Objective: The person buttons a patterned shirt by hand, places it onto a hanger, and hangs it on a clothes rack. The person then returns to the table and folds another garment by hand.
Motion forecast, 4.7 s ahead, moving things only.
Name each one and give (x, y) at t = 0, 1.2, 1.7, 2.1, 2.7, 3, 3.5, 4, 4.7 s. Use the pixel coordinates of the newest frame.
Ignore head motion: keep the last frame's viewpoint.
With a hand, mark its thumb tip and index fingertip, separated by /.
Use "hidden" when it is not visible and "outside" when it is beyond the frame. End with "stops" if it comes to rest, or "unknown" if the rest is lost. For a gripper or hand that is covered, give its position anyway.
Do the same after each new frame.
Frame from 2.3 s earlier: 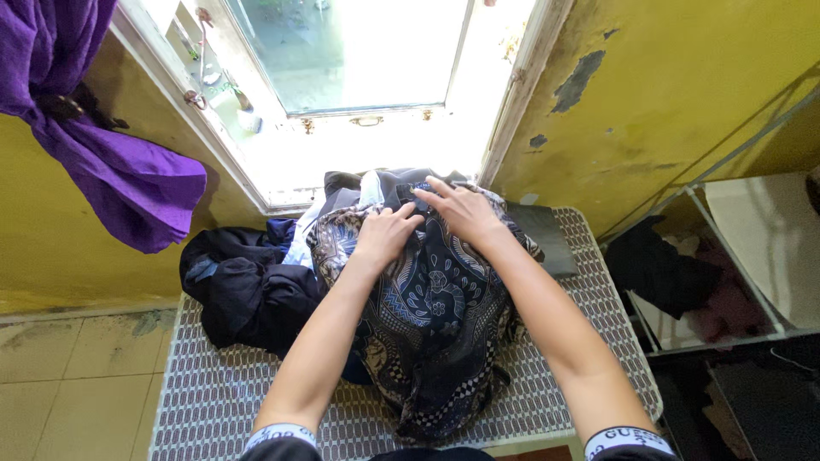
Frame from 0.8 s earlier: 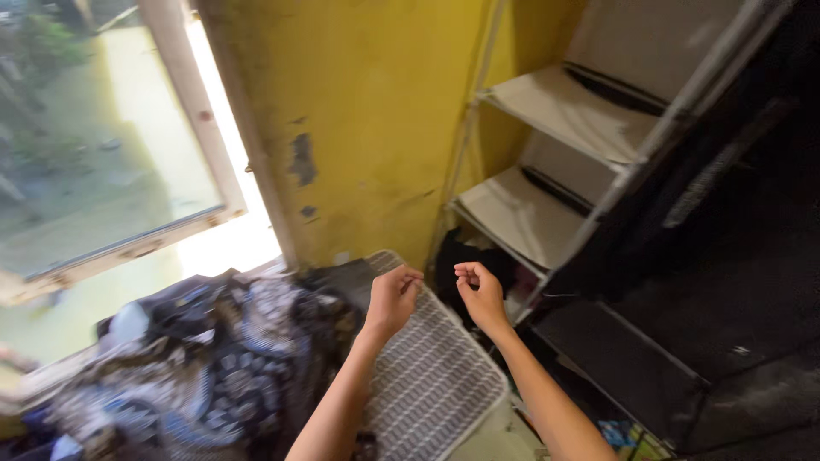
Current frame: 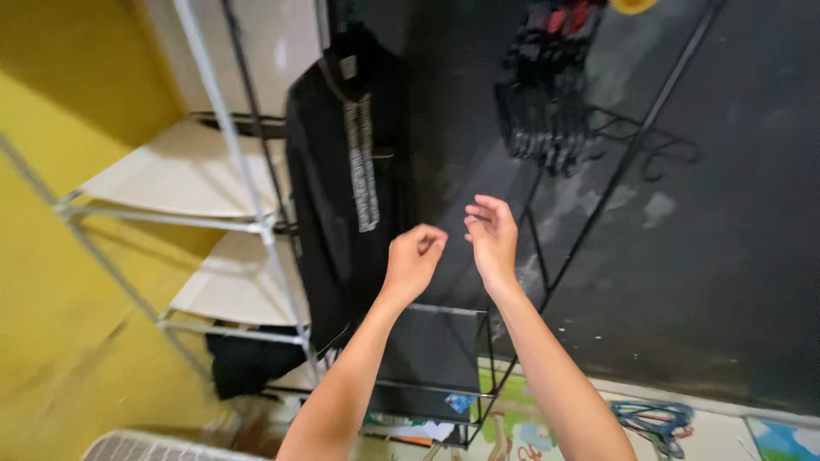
black plastic hanger: hidden hidden hidden hidden (490, 74) (483, 65) (447, 96) (306, 255) outside
left hand: (442, 241)/(443, 239) (525, 145)/(526, 144) (528, 143)/(532, 146) (526, 127)/(525, 133) (479, 115)/(474, 123) (464, 111)/(459, 116) (432, 122)/(427, 117) (250, 303)/(252, 307) outside
right hand: (470, 219)/(477, 201) (514, 169)/(520, 155) (528, 161)/(538, 141) (521, 159)/(530, 131) (498, 159)/(525, 124) (497, 159)/(523, 131) (472, 171)/(497, 142) (352, 222)/(370, 164) (108, 432)/(84, 431)

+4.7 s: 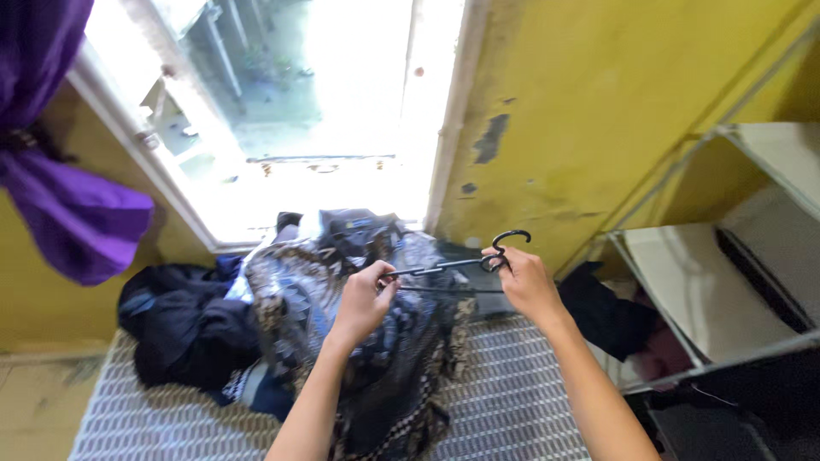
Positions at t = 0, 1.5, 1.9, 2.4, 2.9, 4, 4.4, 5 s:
patterned batik shirt: (365, 333) (308, 339) (315, 343) (311, 344) (313, 346) (299, 349) (303, 358) (312, 305)
black plastic hanger: (474, 271) (285, 245) (267, 243) (267, 252) (255, 246) (269, 249) (277, 239) (303, 155)
left hand: (398, 280)/(394, 274) (248, 257)/(237, 247) (250, 243)/(242, 234) (231, 253)/(234, 246) (212, 250)/(217, 243) (247, 238)/(244, 240) (262, 212)/(263, 222) (249, 229)/(233, 212)
right hand: (500, 259)/(489, 247) (262, 226)/(272, 229) (259, 239)/(263, 240) (313, 205)/(297, 208) (332, 254)/(322, 257) (307, 247)/(307, 237) (324, 248)/(320, 243) (330, 185)/(324, 153)

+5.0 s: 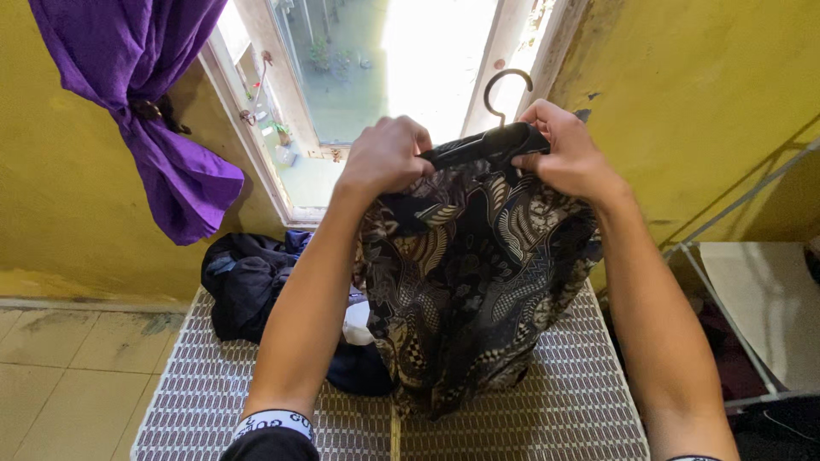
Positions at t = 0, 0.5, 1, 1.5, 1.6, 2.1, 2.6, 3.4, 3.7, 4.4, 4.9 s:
patterned batik shirt: (468, 262) (473, 272) (495, 257) (508, 262) (504, 269) (529, 264) (540, 282) (652, 271) (788, 324) outside outside
black plastic hanger: (500, 131) (513, 135) (494, 130) (536, 136) (538, 149) (578, 117) (589, 163) outside outside outside outside
left hand: (431, 183)/(421, 166) (517, 121)/(522, 101) (493, 64)/(494, 80) (551, 71)/(537, 94) (569, 77)/(550, 96) (596, 87)/(574, 93) (638, 87)/(600, 99) (539, 221)/(534, 215) (588, 201)/(582, 191) outside outside
right hand: (513, 163)/(520, 133) (515, 178)/(511, 142) (572, 186)/(595, 98) (575, 182)/(591, 163) (565, 167)/(577, 144) (607, 121)/(604, 123) (606, 186)/(610, 193) outside outside outside outside

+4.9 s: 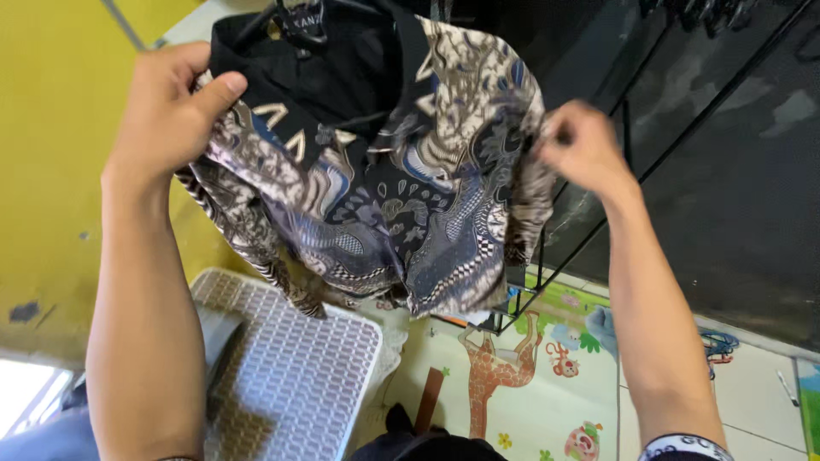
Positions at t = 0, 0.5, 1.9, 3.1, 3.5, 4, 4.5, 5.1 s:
patterned batik shirt: (384, 179) (373, 173) (489, 97) (468, 48) (465, 31) (455, 46) (444, 49) (449, 54)
black plastic hanger: (297, 28) (341, 40) outside outside outside hidden hidden hidden
left hand: (245, 82)/(246, 76) (281, 87)/(275, 77) (489, 31)/outside outside outside (398, 93)/(385, 90) (357, 87)/(360, 84) (393, 177)/(368, 159)
right hand: (543, 147)/(550, 136) (573, 155)/(568, 142) outside outside outside (447, 80)/(454, 43) (394, 122)/(387, 122) (380, 188)/(382, 185)

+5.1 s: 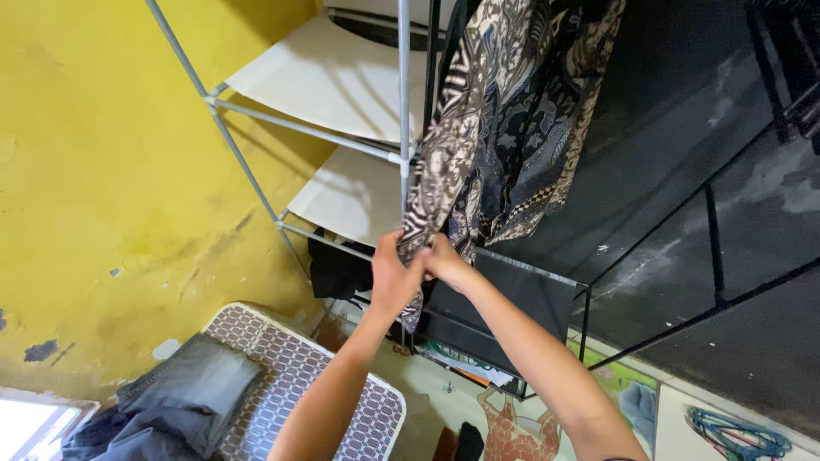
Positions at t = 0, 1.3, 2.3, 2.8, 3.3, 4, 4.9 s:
patterned batik shirt: (506, 128) (501, 148) (504, 154) (500, 152) (502, 149) (501, 138) (501, 138)
left hand: (425, 257)/(401, 233) (387, 315)/(391, 297) (404, 320)/(407, 314) (393, 328)/(390, 316) (395, 322)/(392, 320) (359, 379)/(359, 375) outside
right hand: (413, 253)/(415, 249) (406, 279)/(406, 276) (407, 326)/(407, 314) (427, 319)/(431, 303) (426, 357)/(412, 339) (421, 344)/(414, 343) outside

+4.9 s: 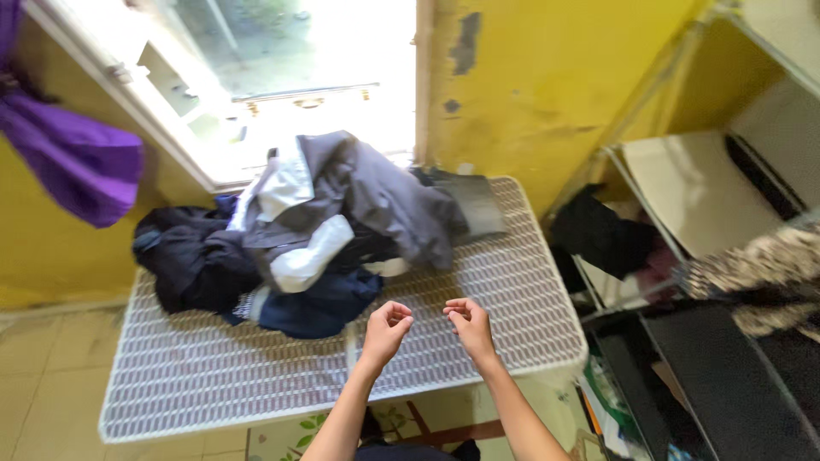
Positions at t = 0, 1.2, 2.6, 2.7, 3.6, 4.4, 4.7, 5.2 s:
grey trousers with pale lining: (346, 205) (287, 232) (231, 230) (221, 231) (82, 239) (275, 209) (370, 232) (397, 287)
left hand: (411, 317)/(408, 313) (266, 286)/(246, 282) (180, 237)/(155, 218) (163, 239)/(140, 223) (86, 263)/(45, 257) (254, 264)/(238, 231) (321, 268)/(327, 245) (385, 312)/(399, 301)
right hand: (452, 312)/(448, 305) (327, 224)/(349, 183) (310, 222)/(307, 214) (300, 208)/(294, 202) (95, 271)/(120, 196) (298, 212)/(295, 194) (397, 235)/(401, 214) (412, 271)/(408, 274)

